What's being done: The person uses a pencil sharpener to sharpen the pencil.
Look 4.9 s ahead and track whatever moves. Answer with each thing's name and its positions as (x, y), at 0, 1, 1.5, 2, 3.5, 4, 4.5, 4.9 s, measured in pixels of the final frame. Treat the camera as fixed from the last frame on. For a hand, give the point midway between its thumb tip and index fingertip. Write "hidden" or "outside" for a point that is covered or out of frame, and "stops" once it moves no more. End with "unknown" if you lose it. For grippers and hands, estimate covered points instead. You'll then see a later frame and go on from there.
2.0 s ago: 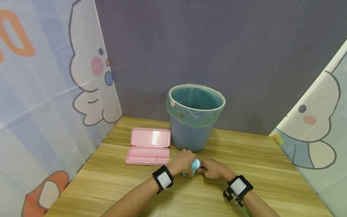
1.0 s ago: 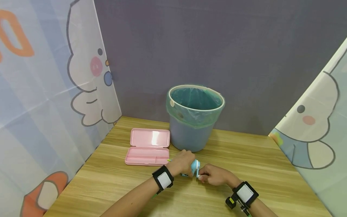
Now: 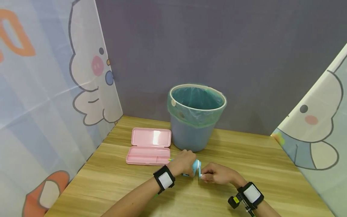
right hand: (206, 183) (207, 176) (208, 174) (208, 172) (206, 164) (205, 161) stops

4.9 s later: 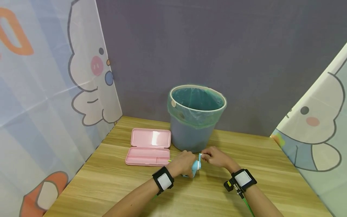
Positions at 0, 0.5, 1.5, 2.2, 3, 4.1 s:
right hand: (204, 161) (203, 161) (203, 164) (203, 164) (203, 168) (202, 176)

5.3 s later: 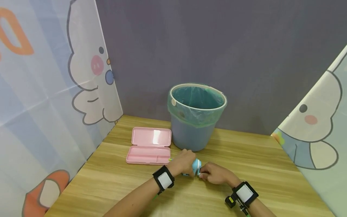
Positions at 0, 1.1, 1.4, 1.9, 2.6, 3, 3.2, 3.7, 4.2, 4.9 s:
right hand: (203, 181) (205, 185) (206, 184) (208, 180) (207, 176) (208, 173) (208, 168) (207, 165) (206, 163) (205, 160)

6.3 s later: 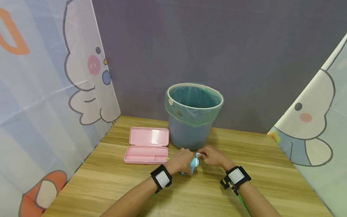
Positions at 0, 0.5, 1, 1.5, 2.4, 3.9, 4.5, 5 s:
right hand: (201, 160) (201, 163) (201, 165) (201, 172) (200, 180) (204, 181) (204, 176) (205, 171)

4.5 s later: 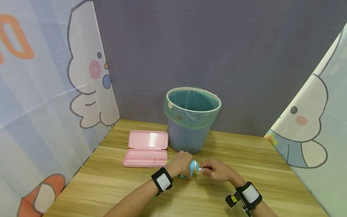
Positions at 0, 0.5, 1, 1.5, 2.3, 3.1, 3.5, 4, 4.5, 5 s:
right hand: (204, 177) (204, 173) (204, 168) (204, 162) (203, 159) (201, 160) (199, 165) (199, 166) (200, 171) (200, 179)

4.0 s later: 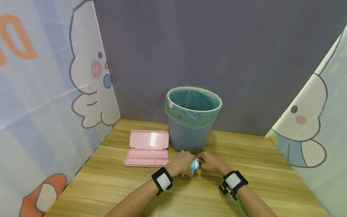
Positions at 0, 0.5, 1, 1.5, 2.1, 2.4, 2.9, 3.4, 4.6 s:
right hand: (200, 166) (201, 171) (201, 179) (201, 183) (202, 185) (202, 185) (205, 179) (205, 177) (204, 167)

